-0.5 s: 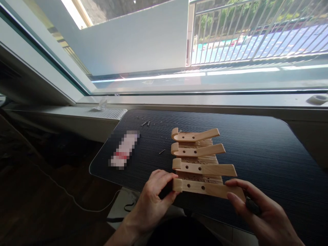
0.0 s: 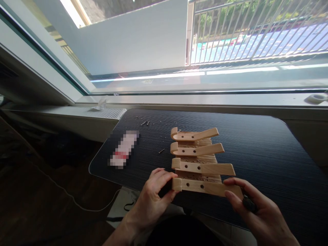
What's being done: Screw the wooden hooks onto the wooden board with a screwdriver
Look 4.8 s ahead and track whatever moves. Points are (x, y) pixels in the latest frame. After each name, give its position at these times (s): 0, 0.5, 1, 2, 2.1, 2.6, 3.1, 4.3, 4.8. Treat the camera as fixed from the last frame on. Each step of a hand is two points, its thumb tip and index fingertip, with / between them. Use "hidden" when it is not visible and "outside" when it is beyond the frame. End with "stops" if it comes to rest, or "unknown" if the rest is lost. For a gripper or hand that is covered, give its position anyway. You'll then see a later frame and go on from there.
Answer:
wooden hook: (207, 187) (175, 155) (131, 118) (134, 116) stops
wooden hook: (203, 168) (203, 168) (203, 168) (202, 178) (201, 172) (199, 167) stops
black-handled screwdriver: (249, 203) (259, 197) (270, 190) (248, 188) (244, 182) (238, 172) (228, 171) (222, 165) (220, 166)
small metal screw: (161, 151) (161, 151) (161, 151) (161, 151) (161, 151) hidden hidden (171, 153) hidden
left hand: (175, 191)/(178, 177) (143, 165)/(139, 153) (128, 121)/(124, 120) (171, 180)/(175, 169) (172, 174)/(175, 163) (174, 169)/(176, 159) (175, 169)/(177, 159) (168, 155)/(170, 157) (191, 167)/(191, 172)

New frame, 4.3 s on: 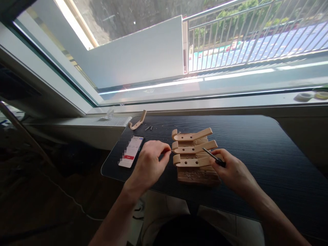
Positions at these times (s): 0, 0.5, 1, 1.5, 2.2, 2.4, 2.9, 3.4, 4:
black-handled screwdriver: (217, 160) (216, 161) (216, 160) (216, 161) (217, 161) (217, 161) (217, 160) (216, 162) (211, 170)
left hand: (170, 152)/(171, 153) (189, 161)/(189, 166) (190, 161)/(190, 165) (189, 162)/(191, 165) (187, 161)/(190, 163) stops
right hand: (213, 160)/(211, 156) (212, 161)/(211, 157) (212, 161)/(211, 157) (213, 161)/(211, 157) (212, 161)/(211, 156) (212, 161)/(211, 157) (211, 160)/(211, 157) (208, 162)/(211, 153) (214, 173)/(204, 166)

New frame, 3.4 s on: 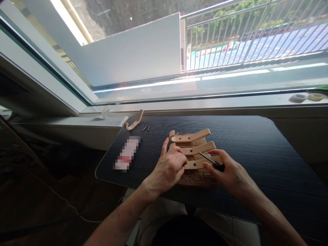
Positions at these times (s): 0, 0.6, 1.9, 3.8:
black-handled screwdriver: (215, 163) (210, 172) (227, 163) hidden
left hand: (184, 164)/(186, 166) (184, 165)/(188, 165) (183, 163)/(190, 158) (182, 164)/(190, 157)
right hand: (207, 164)/(209, 155) (213, 176)/(202, 169) (218, 167)/(215, 157) unknown

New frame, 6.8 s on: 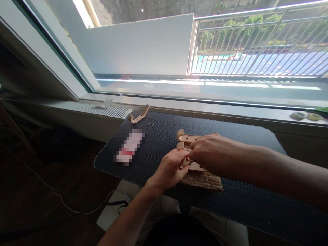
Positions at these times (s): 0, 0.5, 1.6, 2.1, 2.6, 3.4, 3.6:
wooden hook: (198, 167) (199, 168) (197, 168) (198, 168) (206, 165) (204, 169) (204, 170)
black-handled screwdriver: (192, 162) (193, 162) (193, 163) (194, 163) (251, 159) (231, 168) (229, 169)
left hand: (188, 165)/(189, 164) (190, 165)/(193, 165) (189, 165)/(191, 166) (187, 170)/(194, 160) (195, 170)/(198, 166) (193, 165)/(193, 168) (193, 165)/(193, 170)
right hand: (205, 156)/(205, 166) (205, 154)/(208, 166) (197, 158)/(198, 165) (202, 157)/(200, 164) (250, 166)/(244, 156) (218, 172)/(219, 168) (217, 173)/(218, 171)

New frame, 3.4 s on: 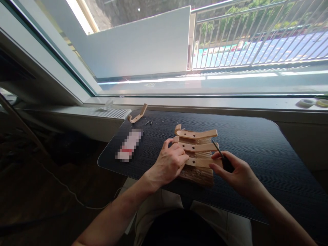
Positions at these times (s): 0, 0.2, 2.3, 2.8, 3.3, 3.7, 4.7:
wooden hook: (198, 163) (197, 163) hidden hidden (215, 175) (198, 163) (200, 162)
black-handled screwdriver: (224, 161) (222, 161) hidden hidden (258, 179) (231, 166) (225, 161)
small metal screw: hidden hidden (173, 167) (176, 172) (175, 175) (174, 160) hidden
left hand: (186, 159)/(187, 162) (187, 159)/(187, 164) (170, 167)/(173, 167) (172, 171)/(176, 171) (170, 175)/(173, 175) (169, 158)/(172, 160) (184, 156)/(189, 157)

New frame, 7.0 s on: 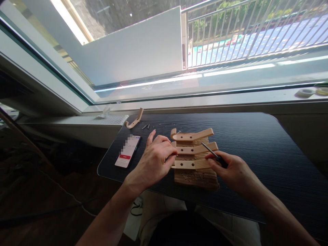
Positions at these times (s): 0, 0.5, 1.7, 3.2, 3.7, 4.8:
black-handled screwdriver: (217, 158) (217, 158) (218, 158) (231, 156) (228, 156) (221, 164)
left hand: (174, 155)/(179, 157) (182, 164)/(183, 168) (185, 162)/(186, 164) (167, 149)/(168, 151) (164, 150)/(165, 151) (168, 152)/(169, 155)
right hand: (209, 160)/(206, 160) (209, 160)/(206, 159) (209, 161)/(207, 160) (216, 157)/(213, 155) (214, 157)/(211, 156) (210, 165)/(206, 165)

